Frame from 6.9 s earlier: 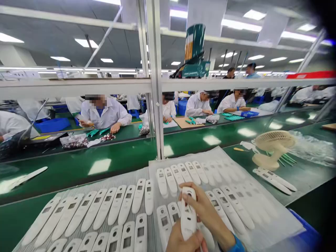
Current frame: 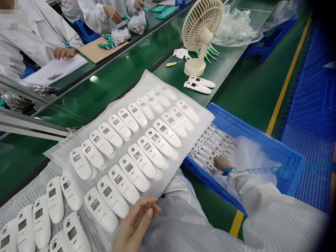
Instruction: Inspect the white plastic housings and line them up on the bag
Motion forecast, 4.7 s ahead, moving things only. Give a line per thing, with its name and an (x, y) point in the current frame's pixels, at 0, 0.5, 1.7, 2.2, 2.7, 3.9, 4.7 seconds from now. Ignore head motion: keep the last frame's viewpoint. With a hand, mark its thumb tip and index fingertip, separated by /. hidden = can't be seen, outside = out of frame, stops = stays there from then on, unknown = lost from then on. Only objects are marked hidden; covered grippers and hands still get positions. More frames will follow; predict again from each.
bunch of white plastic housings: hidden (206, 158) hidden (147, 241) outside (54, 243) (71, 232)
left hand: (153, 206)/(157, 203) (149, 204)/(154, 202) (147, 213)/(154, 207) (122, 222)/(145, 217) outside/(92, 216) (49, 239)/(62, 222) (76, 230)/(85, 213)
right hand: (210, 161)/(212, 161) (204, 164)/(207, 166) unknown

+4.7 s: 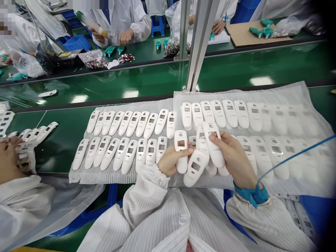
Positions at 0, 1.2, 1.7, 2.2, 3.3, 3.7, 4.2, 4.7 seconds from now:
bunch of white plastic housings: (202, 150) (264, 178) (274, 193) (293, 178) (313, 155) (305, 158) stops
pair of white plastic housings: (187, 158) (180, 191) hidden hidden (222, 175) (218, 153) (203, 146) (212, 145)
left hand: (195, 150)/(193, 145) (184, 199)/(182, 199) unknown
right hand: (209, 135)/(211, 136) (280, 177)/(279, 174) (296, 194)/(295, 193) (312, 170)/(309, 170) (325, 152)/(322, 152) (263, 160)/(247, 156) (224, 155)/(217, 153) (237, 156)/(229, 148)

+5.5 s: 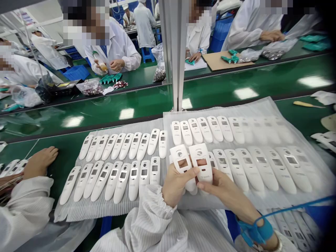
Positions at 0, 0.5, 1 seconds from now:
pair of white plastic housings: (192, 165) (266, 165) outside
left hand: (200, 166)/(204, 160) (217, 170)/(217, 163) (209, 171)/(209, 173)

